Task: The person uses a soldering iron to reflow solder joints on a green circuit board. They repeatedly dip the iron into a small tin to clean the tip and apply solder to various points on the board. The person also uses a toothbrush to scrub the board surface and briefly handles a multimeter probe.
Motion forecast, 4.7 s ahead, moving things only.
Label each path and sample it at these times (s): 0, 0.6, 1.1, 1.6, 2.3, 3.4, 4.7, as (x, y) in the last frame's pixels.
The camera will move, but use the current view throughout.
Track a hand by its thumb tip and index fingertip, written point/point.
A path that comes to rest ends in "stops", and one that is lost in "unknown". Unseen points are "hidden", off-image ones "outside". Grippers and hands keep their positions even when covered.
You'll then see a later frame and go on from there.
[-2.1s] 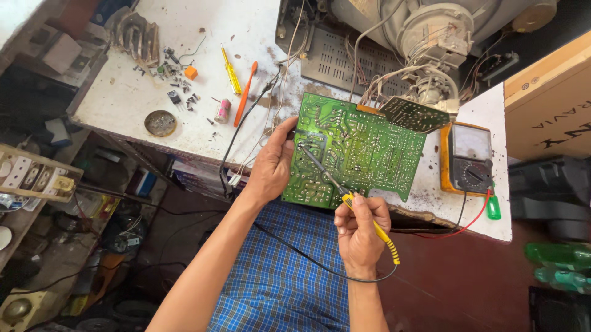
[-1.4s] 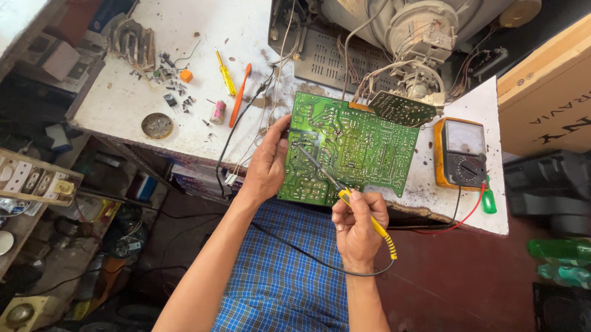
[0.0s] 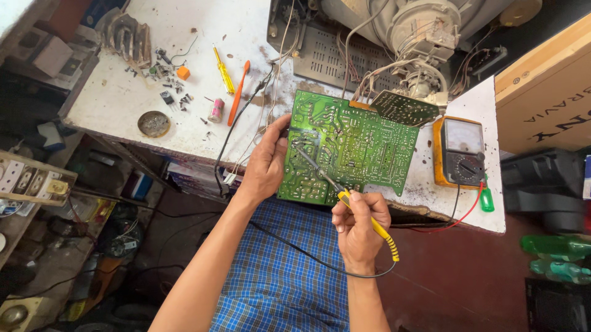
yellow-handled soldering iron: (345, 197) (346, 198) (346, 198) (345, 192) (344, 193) (339, 197) (247, 218)
left hand: (286, 138)/(290, 116) (285, 138)/(290, 115) (285, 139)/(290, 117) (285, 138)/(289, 115) (284, 138)/(289, 115) (267, 161)/(267, 138) (252, 252)/(251, 234)
right hand: (358, 195)/(356, 203) (357, 196)/(355, 203) (359, 197)/(357, 203) (358, 192)/(355, 199) (357, 191)/(354, 200) (349, 197)/(347, 204) (228, 235)/(247, 219)

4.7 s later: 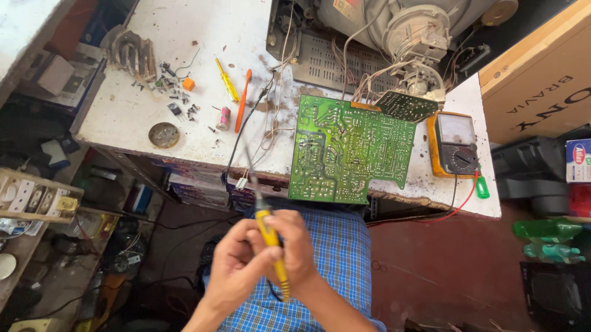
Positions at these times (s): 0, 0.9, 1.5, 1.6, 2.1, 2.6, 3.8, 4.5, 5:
yellow-handled soldering iron: (264, 219) (99, 113) (101, 104) stops
orange toothbrush: (243, 101) (241, 95) (244, 76) (254, 63) (325, 161) (310, 175) (332, 168) (320, 164) (322, 156)
left hand: (274, 250)/(271, 233) (91, 132)/(78, 118) (97, 128)/(66, 109) (110, 136)/(85, 120) (288, 193)/(274, 167) (299, 180)/(292, 170) stops
right hand: (251, 234)/(270, 217) (239, 82)/(252, 90) (241, 69)/(250, 78) (254, 60)/(254, 67) (324, 166)/(326, 160) (316, 168)/(322, 181) (335, 168)/(338, 178) (319, 164)/(325, 172) (319, 160)/(325, 171)

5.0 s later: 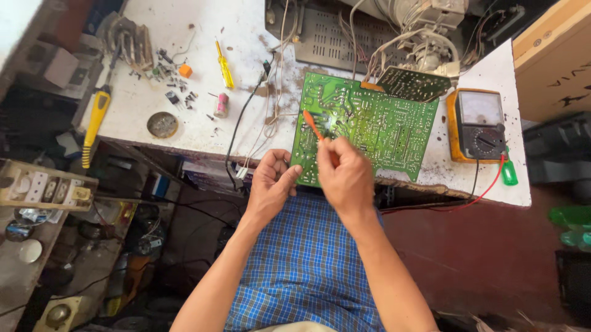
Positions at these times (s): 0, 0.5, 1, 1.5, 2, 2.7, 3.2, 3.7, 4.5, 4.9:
yellow-handled soldering iron: (102, 98) (102, 98) (102, 98) (102, 98) (102, 98) (100, 105) (323, 249) (468, 239) (439, 237) (396, 232)
orange toothbrush: (324, 142) (320, 166) (325, 147) (311, 184) (446, 154) (434, 147) stops
left hand: (299, 167)/(292, 160) (299, 167)/(293, 160) (297, 169)/(291, 161) (294, 169)/(289, 163) (272, 197)/(268, 191) (98, 156)/(95, 155) (327, 316)/(315, 297) (324, 224)/(321, 210) (327, 184)/(335, 183) (333, 179)/(336, 180)
right hand: (320, 147)/(327, 158) (320, 162)/(324, 172) (320, 153)/(327, 165) (318, 182)/(320, 189) (444, 155)/(451, 146) (402, 200)/(403, 190) (303, 271)/(313, 261) (485, 250)/(472, 236) (457, 243)/(452, 232) (402, 235)/(405, 233)

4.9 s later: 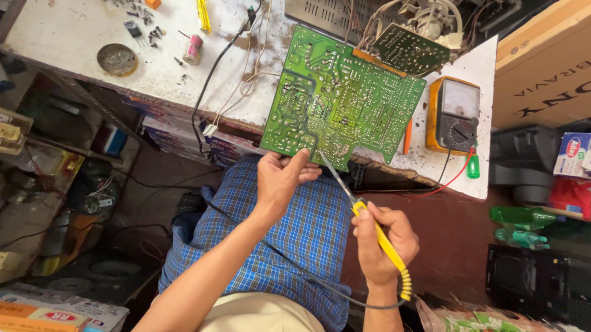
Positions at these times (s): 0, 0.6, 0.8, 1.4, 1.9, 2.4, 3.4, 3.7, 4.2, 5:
yellow-handled soldering iron: (360, 209) (354, 201) (351, 200) (346, 202) stops
right hand: (366, 212)/(369, 211) (358, 202)/(361, 200) (355, 203)/(359, 199) (348, 204)/(353, 203) (348, 204)/(353, 204) (348, 204)/(353, 203) (349, 205)/(354, 202) (348, 206)/(353, 205) stops

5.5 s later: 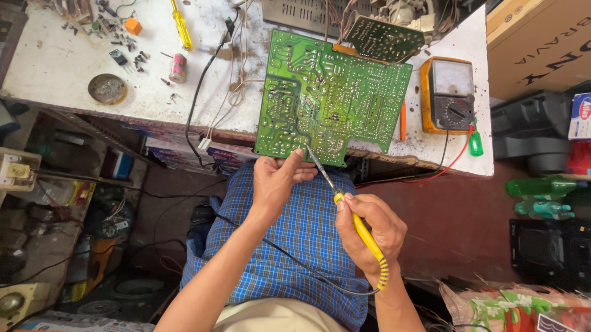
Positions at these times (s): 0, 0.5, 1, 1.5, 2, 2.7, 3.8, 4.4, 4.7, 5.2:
yellow-handled soldering iron: (340, 199) (341, 200) (345, 204) (345, 203) (343, 204) (343, 205) (363, 222) (375, 215) stops
left hand: (300, 151)/(306, 154) (300, 151)/(306, 154) (296, 155)/(300, 153) (291, 157)/(293, 154) (291, 157)/(293, 153) (288, 158)/(290, 156) (284, 173)/(289, 166) (307, 182)/(310, 168) (303, 175)/(307, 174) (295, 171)/(303, 168)
right hand: (342, 201)/(348, 199) (343, 202)/(348, 200) (349, 205)/(353, 204) (348, 205)/(353, 205) (346, 207)/(350, 205) (345, 206)/(350, 204) (374, 220)/(375, 223) (387, 207)/(377, 210) stops

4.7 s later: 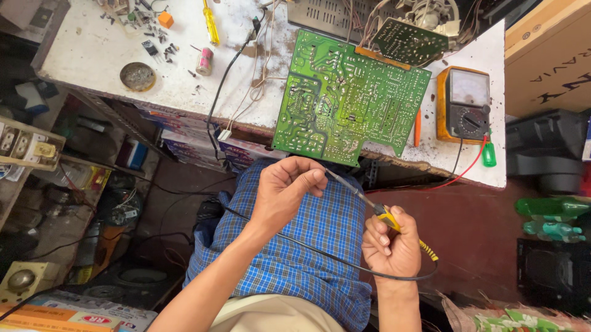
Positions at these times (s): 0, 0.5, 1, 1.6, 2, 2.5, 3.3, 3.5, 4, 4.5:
yellow-handled soldering iron: (386, 216) (387, 217) (388, 218) (378, 219) (379, 220) (395, 219) (399, 214) (401, 213) (392, 216) (187, 175)
left hand: (318, 171)/(322, 171) (311, 167)/(318, 165) (312, 169)/(318, 163) (309, 173)/(322, 165) (313, 177)/(321, 170) (305, 169)/(308, 170) (322, 145)/(323, 155) (324, 147)/(324, 153) (271, 176)/(274, 187) (209, 211)/(212, 204)
right hand: (398, 209)/(389, 211) (399, 211)/(392, 211) (402, 213)/(395, 220) (388, 210)/(383, 224) (388, 210)/(383, 224) (407, 220)/(401, 225) (401, 222)/(399, 221) (402, 222)/(401, 221) (396, 226)/(397, 222) (191, 210)/(196, 179)

